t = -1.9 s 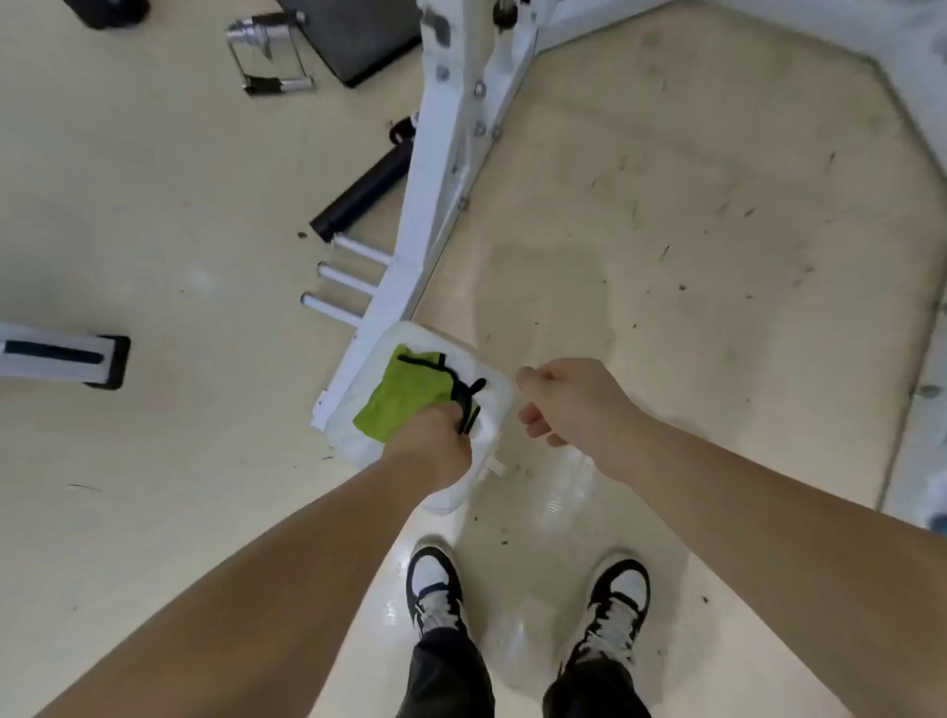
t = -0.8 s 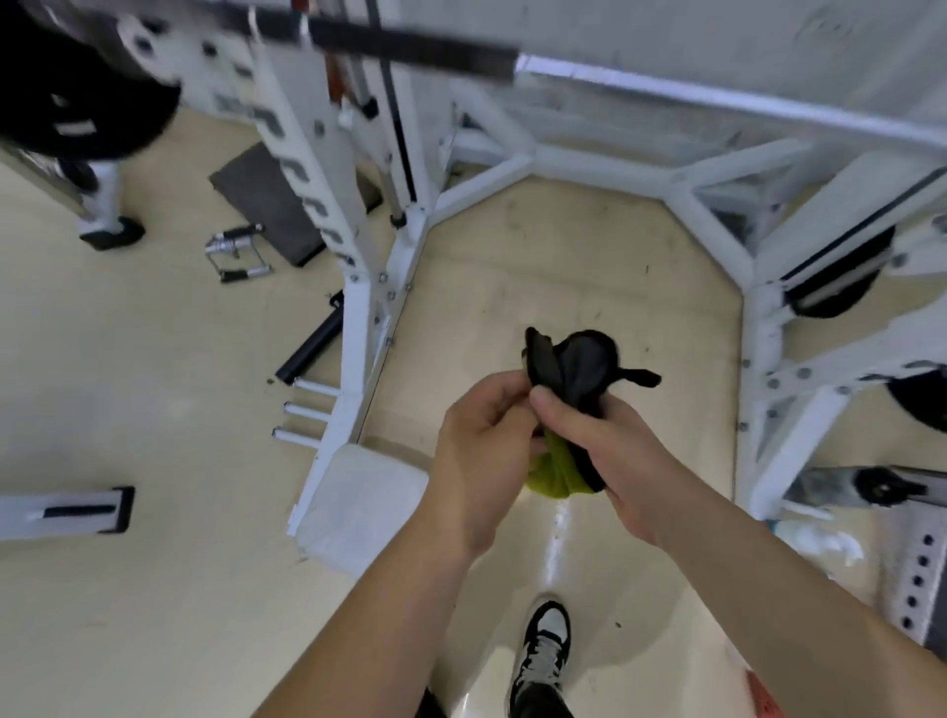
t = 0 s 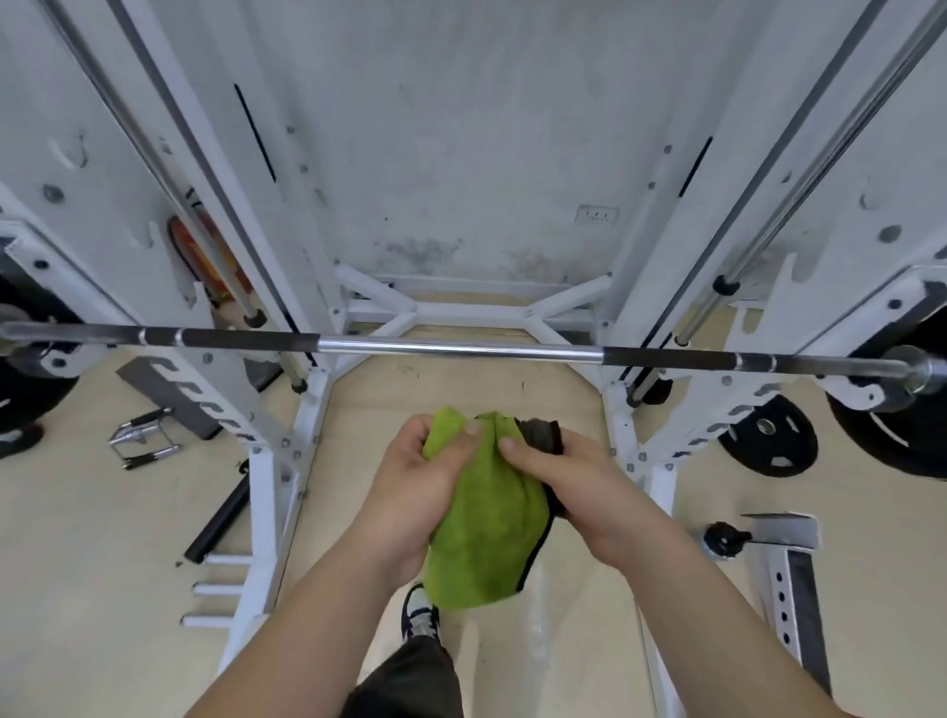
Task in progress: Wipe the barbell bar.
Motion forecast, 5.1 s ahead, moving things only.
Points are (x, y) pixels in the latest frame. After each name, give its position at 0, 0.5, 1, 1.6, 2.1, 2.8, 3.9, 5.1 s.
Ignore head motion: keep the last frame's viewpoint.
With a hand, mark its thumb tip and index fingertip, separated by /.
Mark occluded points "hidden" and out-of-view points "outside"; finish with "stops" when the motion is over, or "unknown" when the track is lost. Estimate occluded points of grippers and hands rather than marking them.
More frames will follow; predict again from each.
green towel with black trim: (485, 511) (370, 348) (595, 346) (917, 315) (850, 359) (823, 359) (843, 360) (815, 385)
left hand: (483, 428)/(475, 433) (358, 310)/(349, 318) (600, 289)/(574, 267) (940, 328)/(943, 321) (834, 375)/(840, 356) (818, 385)/(825, 376) (837, 372)/(834, 361) (787, 396)/(803, 339)
right hand: (505, 428)/(498, 436) (461, 323)/(459, 339) (604, 290)/(591, 319) outside outside outside (875, 410)/(904, 353) (834, 402)/(845, 364)

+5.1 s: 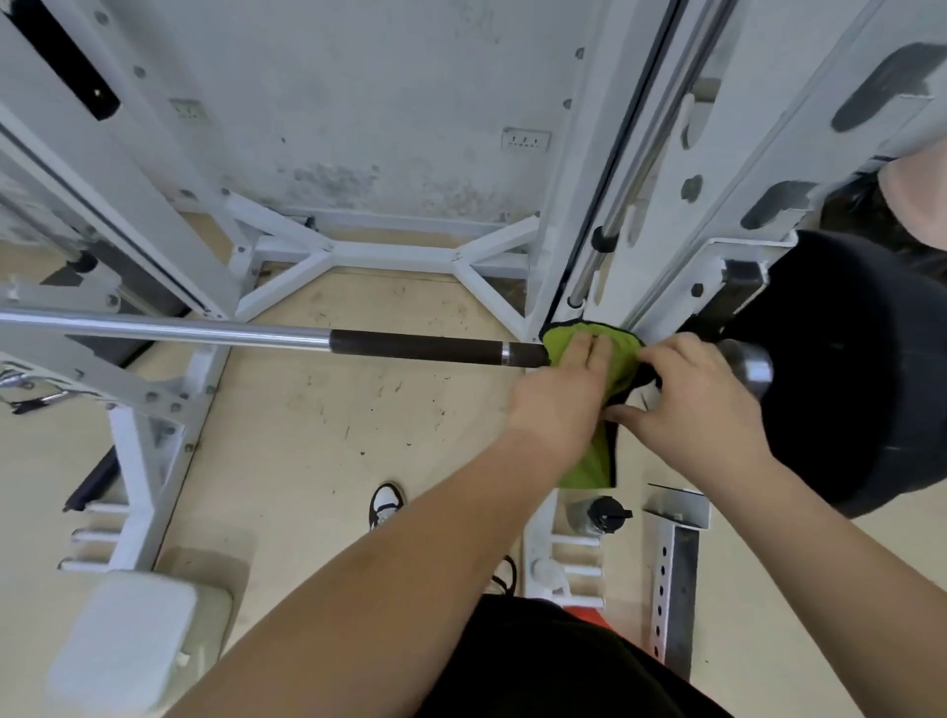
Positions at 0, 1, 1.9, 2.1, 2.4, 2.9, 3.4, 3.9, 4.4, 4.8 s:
green towel with black trim: (596, 388) (518, 415) (445, 344) (413, 390) (371, 322) (428, 339) (403, 437) (457, 387) (370, 389) (338, 332)
left hand: (562, 400)/(593, 327) (466, 382)/(507, 322) (445, 392)/(466, 335) (391, 374)/(405, 324) (426, 341)/(430, 332) (413, 367)/(428, 340) (363, 397)/(373, 387) (393, 364)/(418, 347) (310, 358)/(321, 351) (335, 390)/(346, 316)
right hand: (612, 412)/(639, 362) (585, 357)/(598, 352) (499, 359)/(506, 346) (476, 355)/(479, 348) (476, 357)/(469, 352) (480, 350)/(469, 352) (471, 345)/(467, 344) (472, 344)/(471, 351) (436, 344)/(442, 328) (369, 354)/(384, 345)

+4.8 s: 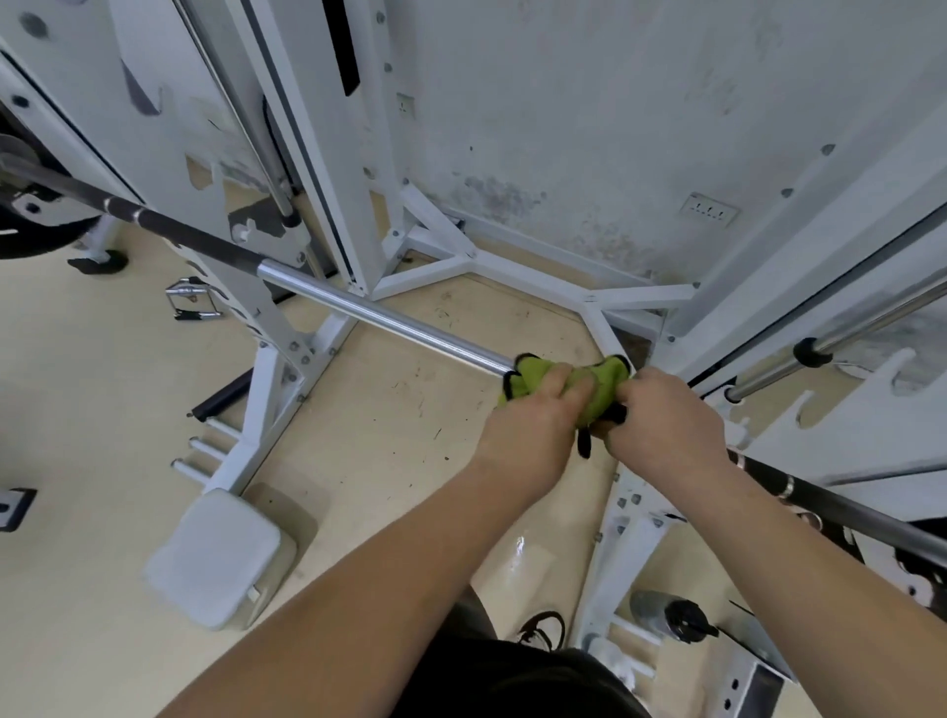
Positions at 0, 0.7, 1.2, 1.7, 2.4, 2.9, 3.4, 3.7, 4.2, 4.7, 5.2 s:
green towel with black trim: (568, 388) (507, 387) (449, 364) (501, 375) (487, 383) (417, 333) (427, 356) (466, 345) (399, 303) (324, 285) (296, 277)
left hand: (547, 442)/(582, 375) (475, 386)/(498, 356) (441, 349)/(442, 339) (469, 368)/(486, 352) (502, 392)/(482, 354) (385, 339)/(401, 311) (394, 342)/(418, 305) (451, 348)/(454, 344) (389, 303)/(390, 307) (315, 274)/(310, 280) (291, 255)/(286, 263)
right hand: (598, 422)/(612, 417) (569, 406)/(576, 396) (563, 408)/(577, 395) (571, 402)/(579, 397) (577, 401)/(581, 394) (532, 377)/(550, 371) (483, 363)/(500, 364) (496, 369)/(505, 364) (425, 316)/(434, 322) (324, 297)/(351, 302) (333, 294)/(340, 296)

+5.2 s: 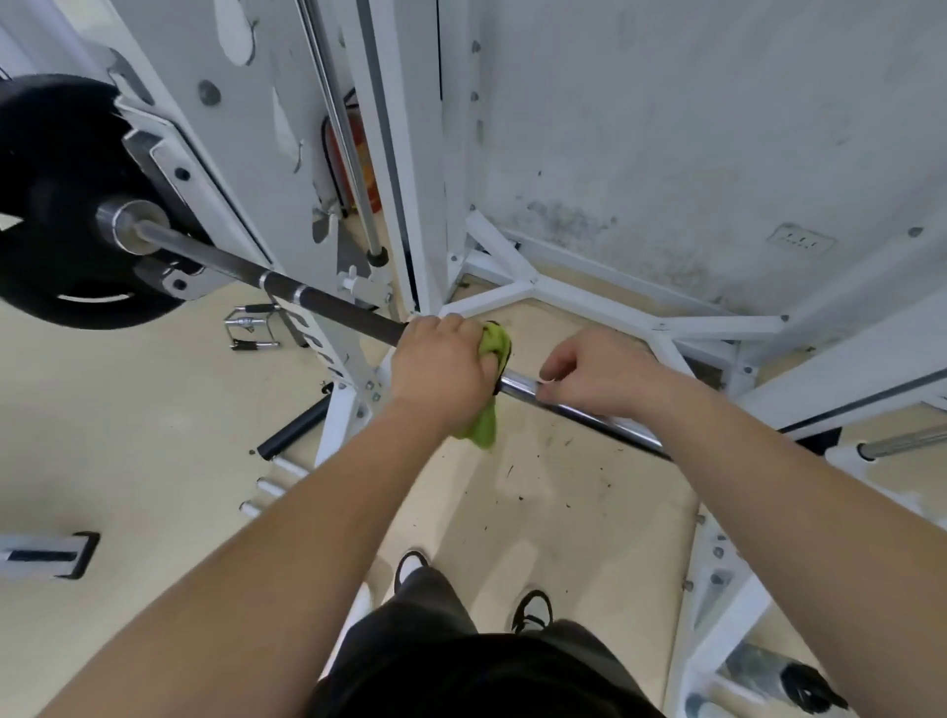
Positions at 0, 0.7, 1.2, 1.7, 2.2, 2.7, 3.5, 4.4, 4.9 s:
green towel with black trim: (488, 373) (611, 440) (513, 408) (386, 372) (399, 354) (304, 299) (254, 298) (271, 284) (199, 237)
left hand: (488, 351)/(472, 356) (569, 416)/(572, 392) (496, 408)/(486, 351) (353, 348)/(372, 325) (332, 343)/(353, 326) (280, 335)/(303, 316) (214, 331)/(232, 311) (271, 304)/(256, 255) (146, 240)/(134, 204)
right hand: (542, 398)/(548, 400) (654, 396)/(628, 386) (535, 432)/(523, 382) (385, 354)/(416, 330) (421, 314)/(436, 338) (314, 287)/(323, 294) (274, 273)/(292, 283) (262, 261)/(277, 284) (259, 233)/(256, 245)

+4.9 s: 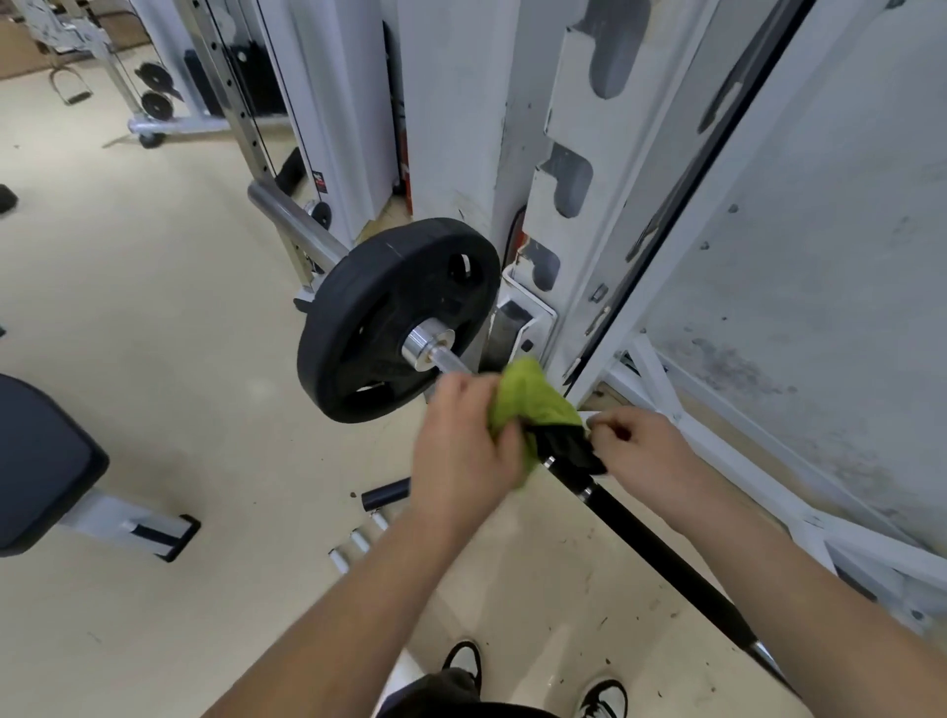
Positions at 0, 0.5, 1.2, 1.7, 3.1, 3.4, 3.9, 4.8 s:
green towel with black trim: (536, 416) (506, 393) (526, 420) (542, 419) (522, 489) (573, 545) (615, 653) (462, 354)
left hand: (497, 414)/(495, 373) (515, 392)/(465, 373) (495, 424)/(496, 408) (521, 416)/(525, 394) (512, 452)/(530, 456) (573, 496)/(593, 502) (608, 590)/(621, 597) (460, 374)/(451, 334)
right hand: (589, 426)/(576, 431) (548, 455)/(551, 454) (540, 457)/(557, 460) (591, 500)/(604, 504) (597, 497)/(600, 506) (600, 498)/(606, 507) (591, 495)/(601, 504) (521, 431)/(544, 435)

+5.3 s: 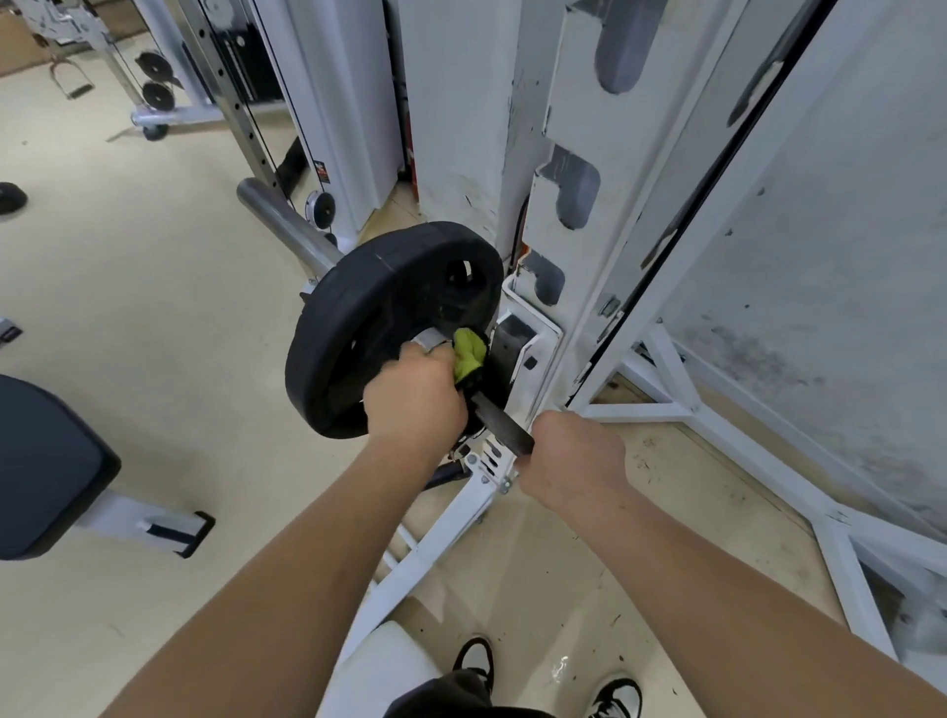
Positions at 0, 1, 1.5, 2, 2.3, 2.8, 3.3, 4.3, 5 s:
green towel with black trim: (466, 358) (476, 377) (466, 363) (479, 384) (458, 359) (486, 391) (544, 435) (580, 472) (537, 504)
left hand: (450, 389)/(439, 360) (446, 398)/(446, 378) (458, 381)/(440, 366) (459, 423)/(454, 400) (447, 395)/(437, 371) (471, 426)/(462, 404) (514, 454)/(510, 428) (559, 503)/(546, 478) (522, 457)/(546, 456)
right hand: (528, 454)/(542, 454) (524, 452)/(546, 460) (526, 451)/(549, 463) (529, 453)/(550, 468) (540, 467)/(564, 488) (554, 482)/(579, 496) (557, 490)/(579, 507) (594, 509)/(612, 523) (583, 507)/(609, 520)

